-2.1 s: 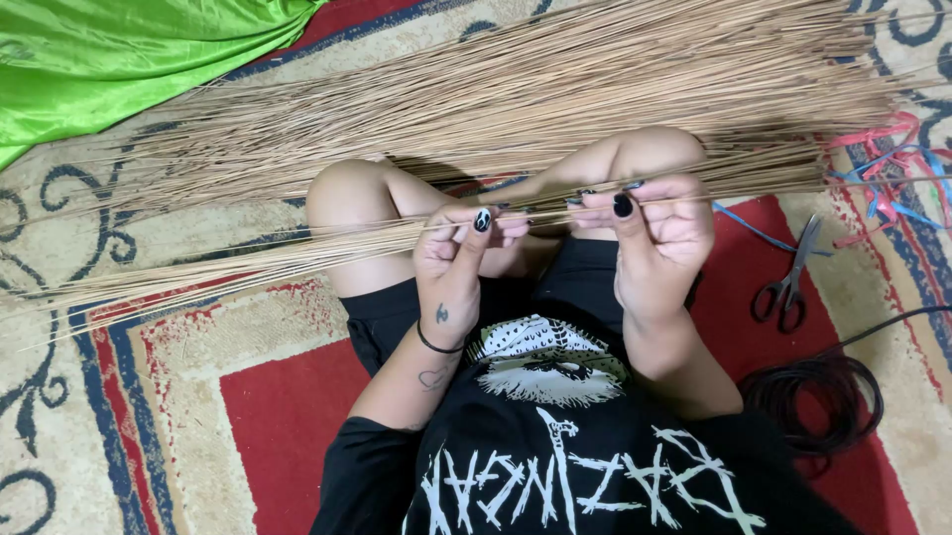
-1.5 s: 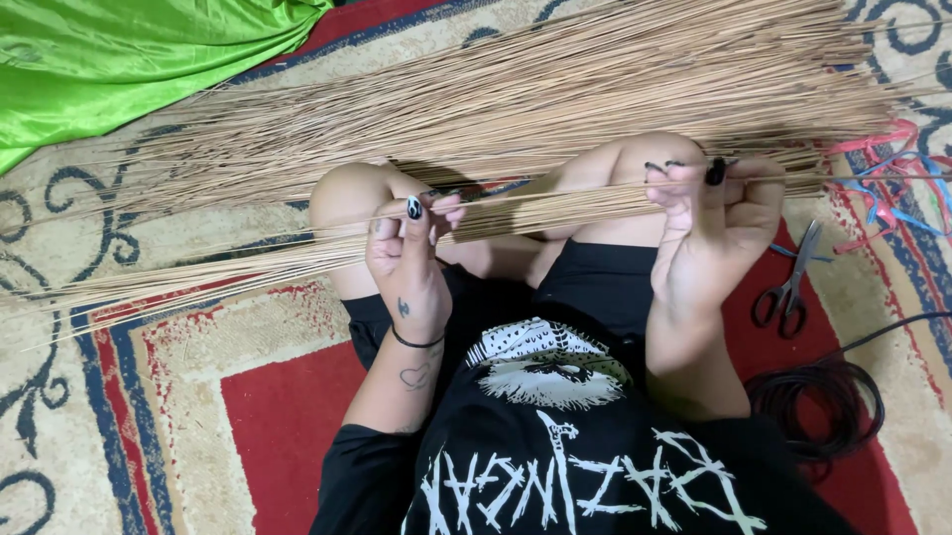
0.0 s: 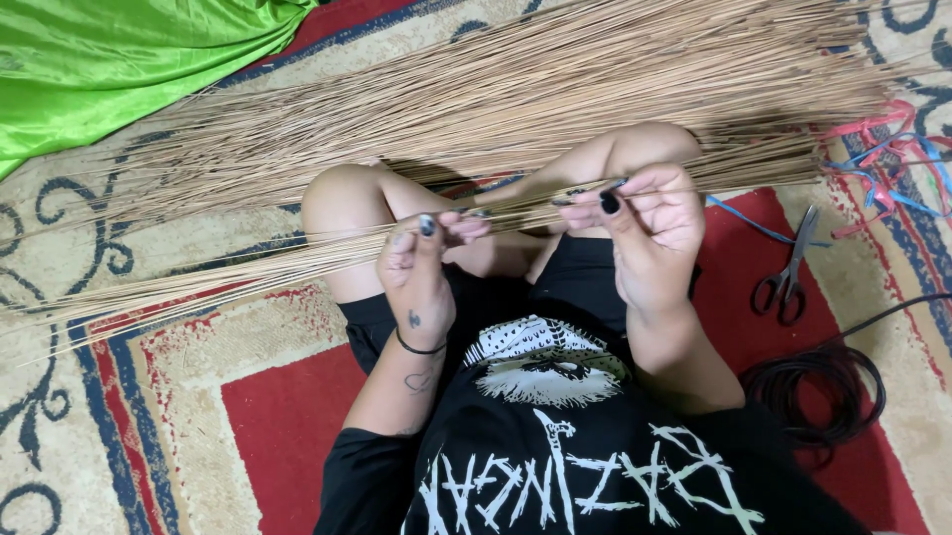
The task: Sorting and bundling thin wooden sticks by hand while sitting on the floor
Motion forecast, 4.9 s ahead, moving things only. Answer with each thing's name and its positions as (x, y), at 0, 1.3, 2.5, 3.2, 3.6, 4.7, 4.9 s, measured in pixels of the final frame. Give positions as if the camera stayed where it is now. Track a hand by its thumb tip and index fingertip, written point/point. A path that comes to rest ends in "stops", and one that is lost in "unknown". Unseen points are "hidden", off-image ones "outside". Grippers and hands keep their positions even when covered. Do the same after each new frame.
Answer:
small bundle of thin wooden sticks: (431, 235) (431, 235) (501, 225) (494, 229) (488, 231) (469, 242) (465, 244)
left hand: (426, 219)/(452, 215) (323, 231)/(348, 235) (494, 235)/(522, 207) (493, 236)/(531, 209) (513, 234)/(522, 202) (532, 246)/(519, 208) (531, 246)/(518, 208)
right hand: (611, 196)/(630, 188) (678, 173)/(680, 173) (755, 168)/(849, 164) (823, 143)/(815, 135) (825, 136)/(793, 147) (573, 130)/(563, 127) (573, 125)/(560, 121)

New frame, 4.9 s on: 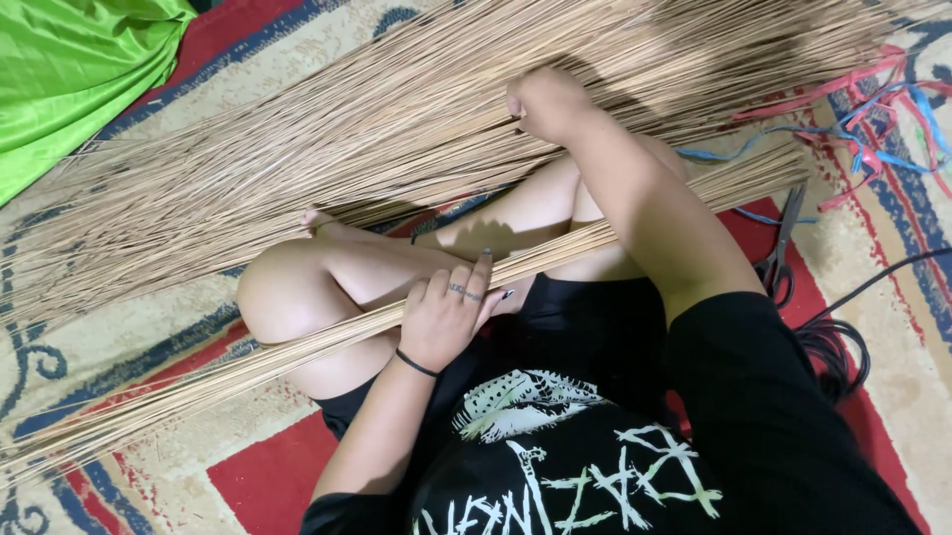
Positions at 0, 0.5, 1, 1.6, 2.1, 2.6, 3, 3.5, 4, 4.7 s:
small bundle of thin wooden sticks: (431, 300) (428, 302) (390, 360) stops
single thin wooden stick: (454, 135) (347, 78) (299, 347) (246, 441) (243, 454) (248, 471) (248, 501) (267, 460) (292, 474) (308, 460)
left hand: (505, 293)/(484, 255) (503, 296)/(484, 258) (483, 303)/(457, 255) (208, 448)/(236, 424) (295, 416)/(305, 405) (347, 414)/(368, 395) (361, 458)/(392, 428) (420, 410)/(437, 387) (402, 438)/(412, 418) (388, 421)/(447, 427)
right hand: (531, 118)/(516, 115) (540, 69)/(546, 73) (501, 259)/(499, 260) (577, 305)/(571, 303) (569, 331)/(568, 335) (570, 359)/(565, 357) (633, 387)/(608, 371) (662, 345)/(617, 328) (729, 317)/(686, 315) (726, 335)/(663, 334)

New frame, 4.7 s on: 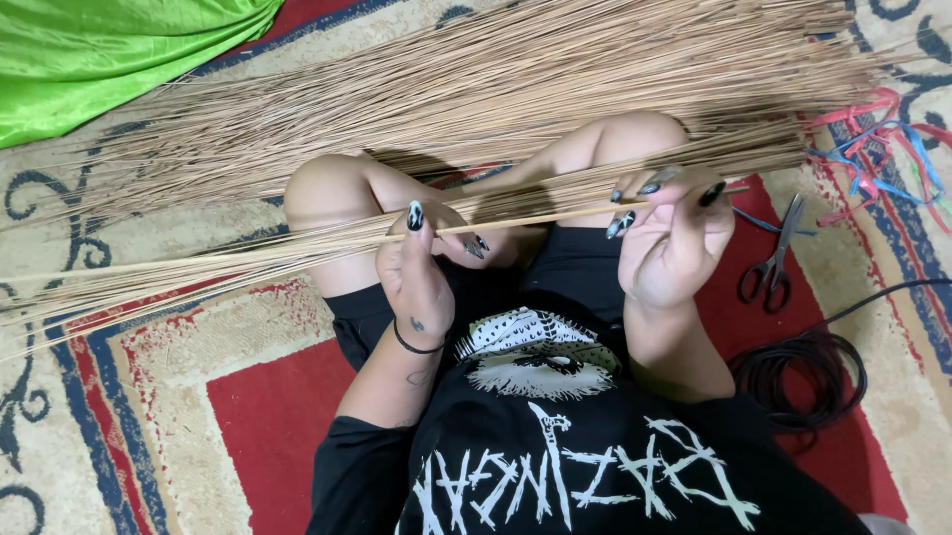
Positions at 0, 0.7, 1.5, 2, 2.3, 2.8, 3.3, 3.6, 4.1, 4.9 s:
single thin wooden stick: (342, 244) (372, 235) (431, 234) (482, 229) (510, 233) (523, 219) (532, 241) (537, 228) (552, 243) (550, 244)
left hand: (416, 213)/(462, 248) (430, 219)/(459, 213) (455, 231)/(475, 224) (444, 231)/(472, 209) (458, 233)/(488, 221) (454, 227)/(469, 213) (503, 242)/(514, 230) (467, 234)/(483, 222) (510, 244)/(516, 237) (516, 247)/(520, 256)
right hand: (713, 190)/(659, 200) (705, 176)/(674, 184) (626, 218)/(612, 219) (632, 211)/(613, 216) (615, 228)/(596, 231) (638, 220)/(617, 221) (622, 229)/(609, 232) (661, 212)/(638, 214) (590, 246)/(575, 247) (577, 243)/(565, 245)

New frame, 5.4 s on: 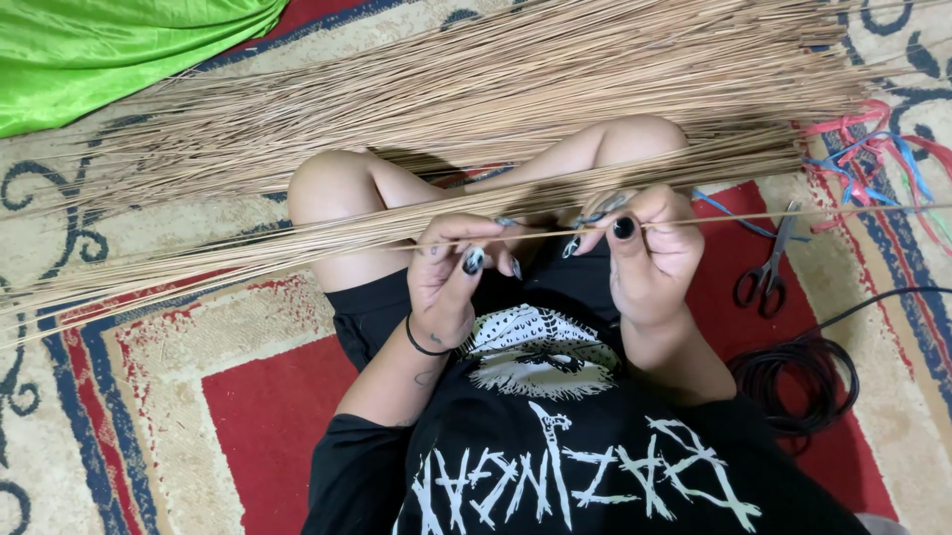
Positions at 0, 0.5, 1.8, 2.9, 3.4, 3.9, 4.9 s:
single thin wooden stick: (550, 233) (553, 244) (555, 228) (570, 208) (566, 206) (560, 217) (496, 205)
left hand: (474, 256)/(495, 225) (501, 239)/(508, 256) (481, 234)/(516, 214) (360, 225)/(395, 248) (371, 213)/(387, 221) (443, 206)/(457, 226) (423, 194)/(442, 227)
right hand: (622, 220)/(605, 229) (596, 241)/(587, 245) (608, 220)/(608, 220) (645, 195)/(643, 196) (675, 185)/(653, 193) (609, 209)/(606, 220) (671, 170)/(655, 177)

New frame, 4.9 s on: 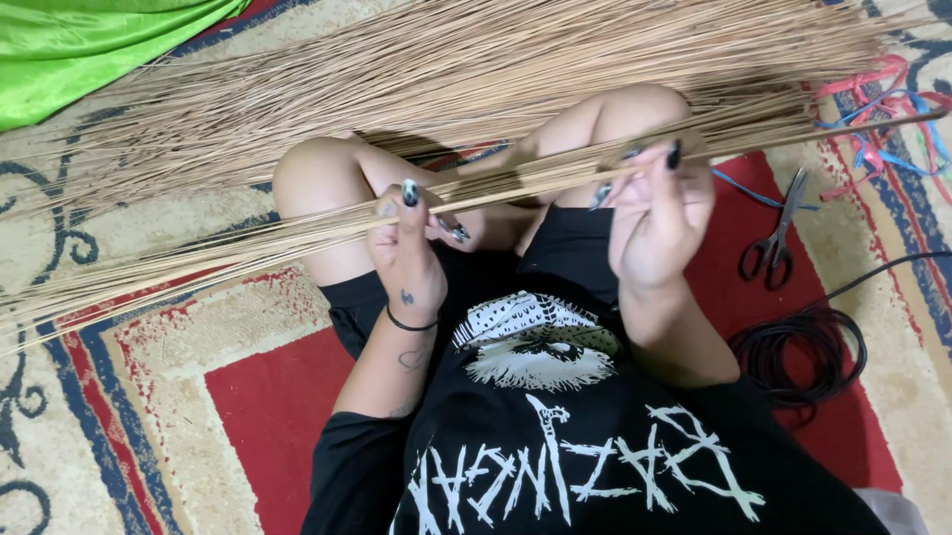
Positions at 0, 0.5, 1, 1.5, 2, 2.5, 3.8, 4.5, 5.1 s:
small bundle of thin wooden sticks: (416, 205) (455, 193) (481, 193) (481, 194) (468, 210) (468, 216) (451, 209) (401, 216) (401, 216)
left hand: (406, 192)/(429, 224) (533, 223)/(513, 180) (500, 206)/(495, 169) (501, 209)/(498, 169) (499, 205)/(505, 172) (492, 211)/(508, 171) (516, 217)/(507, 174) (484, 177)/(477, 124) (157, 230)/(187, 206)
right hand: (668, 155)/(651, 163) (707, 133)/(690, 141) (696, 138)/(763, 126) (751, 120)/(843, 93) (815, 110)/(802, 106) (824, 117)/(812, 102) (582, 80)/(574, 80) (493, 138)/(503, 134) (713, 155)/(732, 146)

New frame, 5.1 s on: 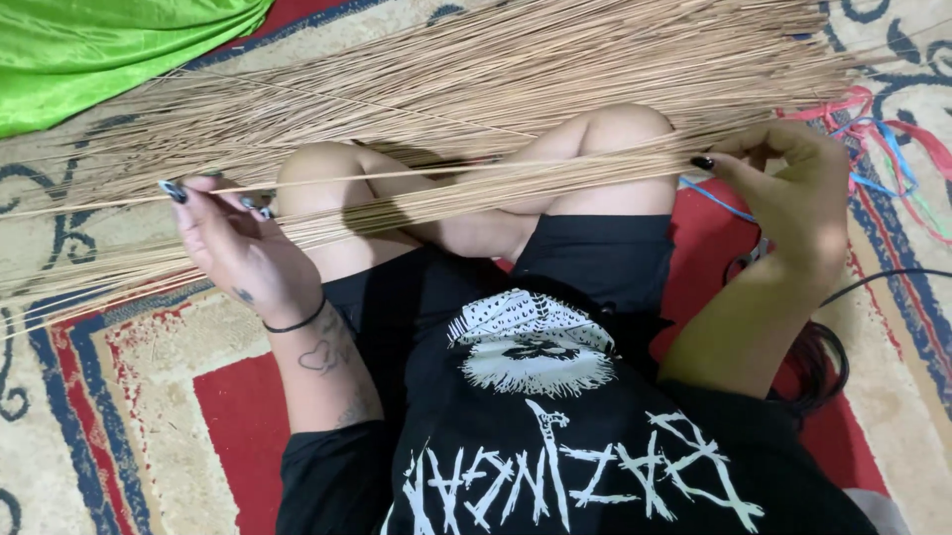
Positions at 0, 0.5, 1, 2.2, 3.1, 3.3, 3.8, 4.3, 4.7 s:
single thin wooden stick: (335, 180) (284, 217) (318, 245) (363, 254) (395, 240) (402, 226) (418, 224) (439, 228) (452, 232)
left hand: (183, 211)/(211, 192) (496, 204)/(516, 195) (498, 230)/(515, 228) (472, 232)/(485, 224) (455, 232)/(469, 224) (431, 223)/(444, 195) (449, 218)/(461, 200) (475, 227)/(471, 217) (485, 229)/(484, 216)
right hand: (700, 162)/(717, 153) (551, 205)/(552, 198) (595, 210)/(579, 237) (630, 202)/(626, 193) (628, 207)/(644, 198) (641, 193)/(657, 193) (628, 191)/(653, 189) (601, 208)/(626, 201) (599, 209)/(620, 204)

